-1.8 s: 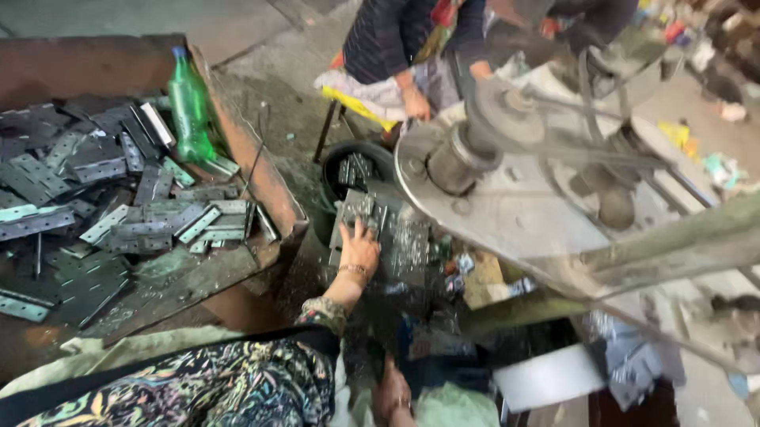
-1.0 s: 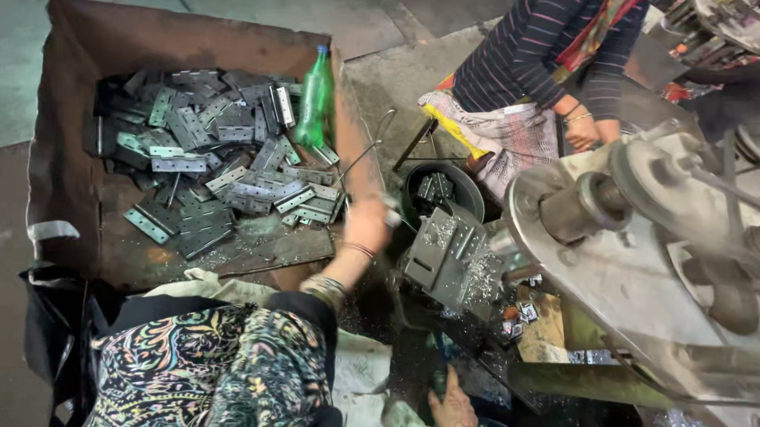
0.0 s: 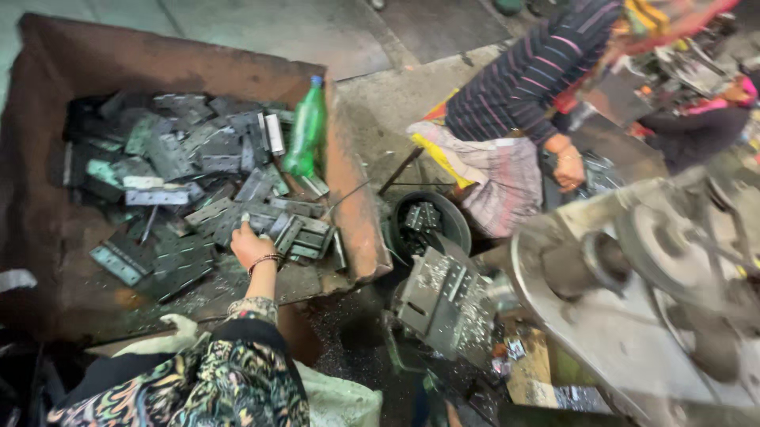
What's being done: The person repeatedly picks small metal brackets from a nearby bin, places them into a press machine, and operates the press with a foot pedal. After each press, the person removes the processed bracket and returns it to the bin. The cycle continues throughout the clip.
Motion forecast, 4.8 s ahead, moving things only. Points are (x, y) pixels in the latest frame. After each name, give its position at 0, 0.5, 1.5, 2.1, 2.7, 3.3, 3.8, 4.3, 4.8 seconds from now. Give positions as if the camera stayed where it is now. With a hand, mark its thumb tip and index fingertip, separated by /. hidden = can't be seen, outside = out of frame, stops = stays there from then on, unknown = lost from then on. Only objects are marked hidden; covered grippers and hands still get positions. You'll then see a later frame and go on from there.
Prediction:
steel hinge: (253, 222) (438, 317) (443, 284) (446, 280) (448, 278) (444, 282) (446, 279) (433, 306) (433, 324)
machine lever with dark handle: (426, 396) (419, 402) (400, 414) (407, 406) (397, 415) (397, 416) (392, 417) (405, 402) (410, 402)
left hand: (260, 232)/(244, 210) (419, 345)/(427, 330) (412, 326)/(417, 309) (417, 315)/(418, 304) (418, 313)/(422, 299) (418, 312)/(420, 298) (424, 302)/(430, 287) (411, 329)/(417, 312) (411, 341)/(417, 329)

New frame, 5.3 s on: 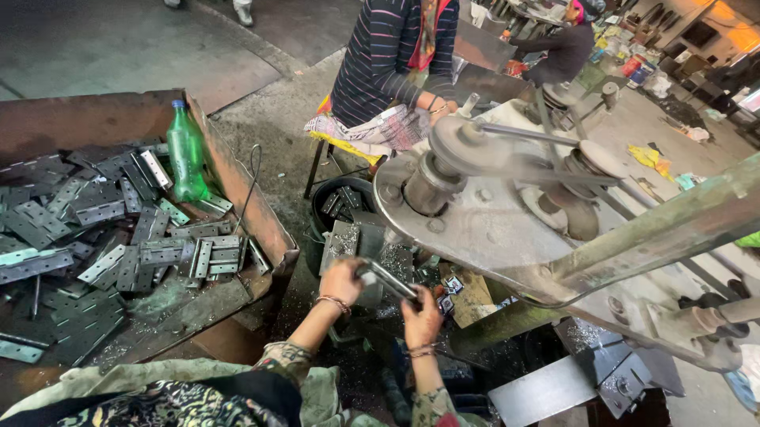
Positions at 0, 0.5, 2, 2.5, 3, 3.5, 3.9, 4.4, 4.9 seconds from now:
steel hinge: (387, 281) (364, 279) (367, 252) (368, 244) hidden hidden hidden hidden hidden
steel hinge: (201, 260) (201, 260) (201, 260) (201, 260) (201, 260) (200, 257) (236, 234) (364, 279) (364, 279)
machine lever with dark handle: (382, 351) (378, 357) (370, 391) (373, 386) (400, 371) (404, 361) (397, 371) (376, 360) (376, 362)
left hand: (362, 282)/(364, 267) (363, 309)/(362, 295) (359, 284)/(359, 274) (364, 277)/(365, 267) (266, 251)/(257, 242) (206, 264)/(158, 272) (234, 248)/(196, 247) (362, 301)/(363, 283) (364, 321)/(369, 298)
right hand: (397, 309)/(403, 296) (371, 372)/(382, 343) (368, 408)/(390, 372) (373, 404)/(391, 368) (392, 394)/(403, 355) (405, 380)/(412, 344) (396, 385)/(403, 347) (376, 382)/(386, 347) (373, 386)/(385, 349)

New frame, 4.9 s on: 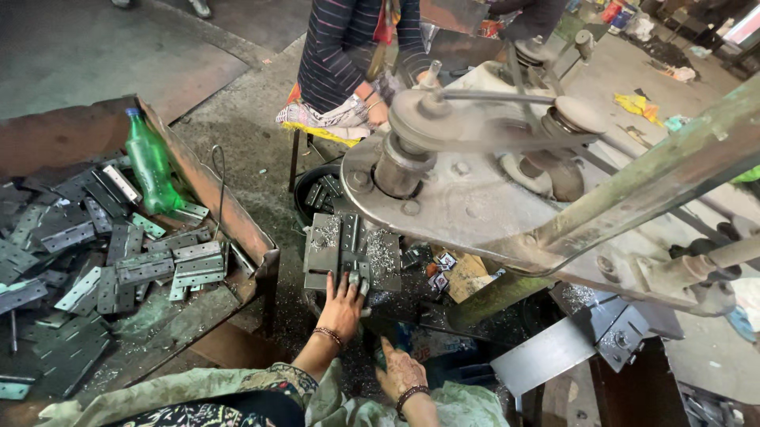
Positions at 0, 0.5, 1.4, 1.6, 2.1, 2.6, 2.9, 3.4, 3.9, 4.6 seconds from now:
steel hinge: (354, 268) (353, 257) (354, 239) (355, 236) (355, 237) (355, 227) (356, 227) (355, 230) (355, 237) (355, 236)
machine lever with dark handle: (375, 349) (378, 350) (380, 353) (376, 373) (382, 357) (378, 366) (383, 353) (380, 366) (375, 373) (380, 373)
left hand: (360, 310)/(363, 286) (352, 297)/(365, 282) (354, 284)/(369, 270) (354, 283)/(368, 270) (351, 280)/(349, 268) (350, 274)/(348, 264) (351, 275)/(350, 267) (353, 274)/(352, 262) (355, 270)/(352, 261) (355, 265)/(353, 256)
right hand: (376, 372)/(384, 334) (381, 372)/(387, 336) (378, 388)/(387, 353) (379, 391)/(391, 355) (377, 388)/(388, 351) (381, 382)/(396, 346) (382, 384)/(392, 351) (379, 390)/(394, 351) (378, 384)/(395, 350) (385, 387)/(399, 351)

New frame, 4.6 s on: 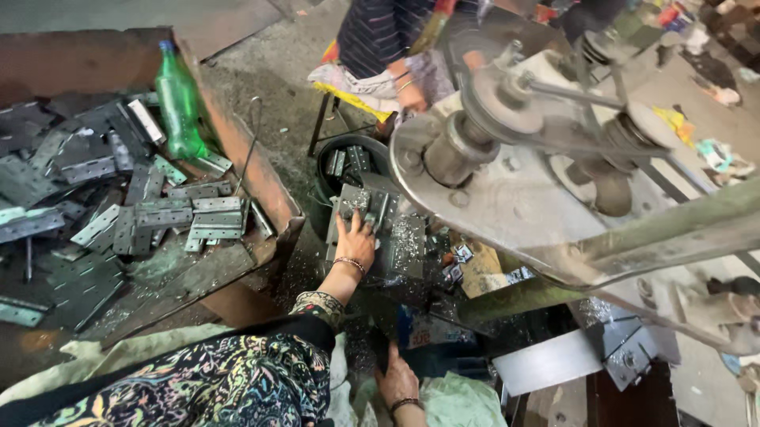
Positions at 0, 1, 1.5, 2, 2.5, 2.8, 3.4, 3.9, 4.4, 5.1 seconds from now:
steel hinge: (378, 213) (379, 213) (367, 262) (399, 257) (371, 251) (373, 241) (374, 237) (374, 234) (375, 234) (377, 222)
machine lever with dark handle: (380, 351) (388, 332) (385, 328) (388, 317) (390, 320) (391, 322) (386, 328) (379, 350) (381, 346) (376, 354)
left hand: (371, 242)/(370, 233) (371, 242)/(369, 232) (356, 289)/(358, 275) (375, 259)/(378, 250) (364, 264)/(363, 247) (370, 270)/(366, 260) (372, 265)/(367, 257) (375, 264)/(371, 256) (381, 264)/(375, 259) (374, 253)/(369, 247)
right hand: (382, 365)/(401, 333) (380, 361)/(394, 328) (388, 342)/(404, 314) (412, 271)/(418, 263) (385, 289)/(383, 274) (380, 334)/(393, 311) (382, 362)/(397, 330) (378, 357)/(400, 326) (378, 358)/(395, 327) (375, 365)/(394, 334)

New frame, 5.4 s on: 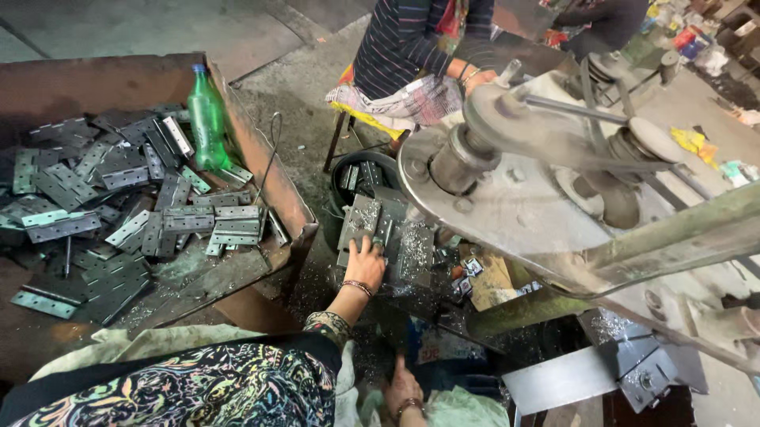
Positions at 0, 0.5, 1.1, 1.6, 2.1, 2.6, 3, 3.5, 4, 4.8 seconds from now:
dark steel hinge: (118, 299) (118, 299) (118, 299) (118, 299) (120, 287) (184, 244) (297, 210) (381, 260) (377, 256) (374, 250)
machine lever with dark handle: (387, 363) (383, 365) (384, 362) (414, 349) (421, 354) (415, 353) (404, 351) (391, 338) (379, 330) (366, 354)
left hand: (381, 263)/(379, 257) (381, 261)/(380, 254) (384, 255)/(383, 246) (253, 225)/(240, 208) (145, 278)/(126, 272) (203, 248)/(195, 232) (316, 224)/(304, 197) (375, 303)/(384, 275) (363, 287)/(370, 272) (354, 276)/(354, 267)
right hand: (385, 377)/(405, 345) (380, 378)/(403, 348) (383, 377)/(405, 349) (407, 370)/(422, 335) (421, 373)/(433, 336) (415, 375)/(428, 339) (401, 371)/(416, 337) (390, 367)/(405, 331) (374, 362)/(391, 330) (361, 381)/(382, 348)

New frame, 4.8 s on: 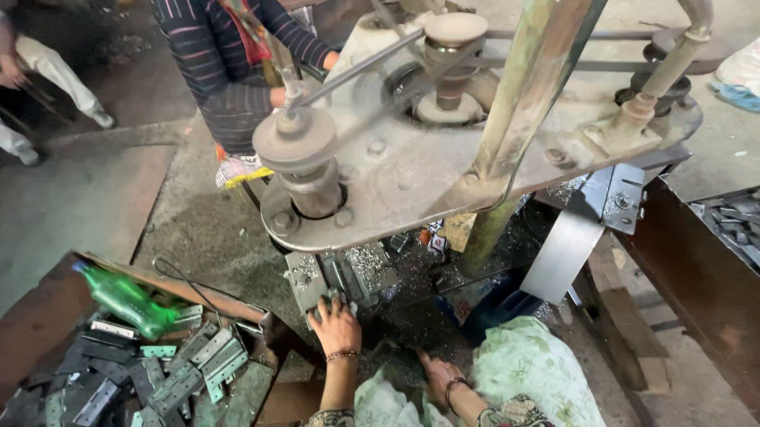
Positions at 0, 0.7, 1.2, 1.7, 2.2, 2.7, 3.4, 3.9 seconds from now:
dark steel hinge: (338, 285) (332, 275) (335, 272) (337, 275) (347, 296) (362, 306) (347, 301) (340, 284)
left hand: (349, 311)/(344, 303) (342, 296)/(338, 284) (332, 292)/(332, 277) (328, 282)/(326, 265) (350, 326)/(344, 310) (333, 318)/(326, 308) (357, 322)/(346, 307) (348, 310)/(342, 300)
right hand: (423, 383)/(419, 342) (428, 382)/(420, 343) (424, 380)/(417, 341) (424, 390)/(413, 353) (420, 378)/(415, 341) (385, 326)/(388, 295) (389, 330)/(375, 306) (428, 376)/(420, 342)

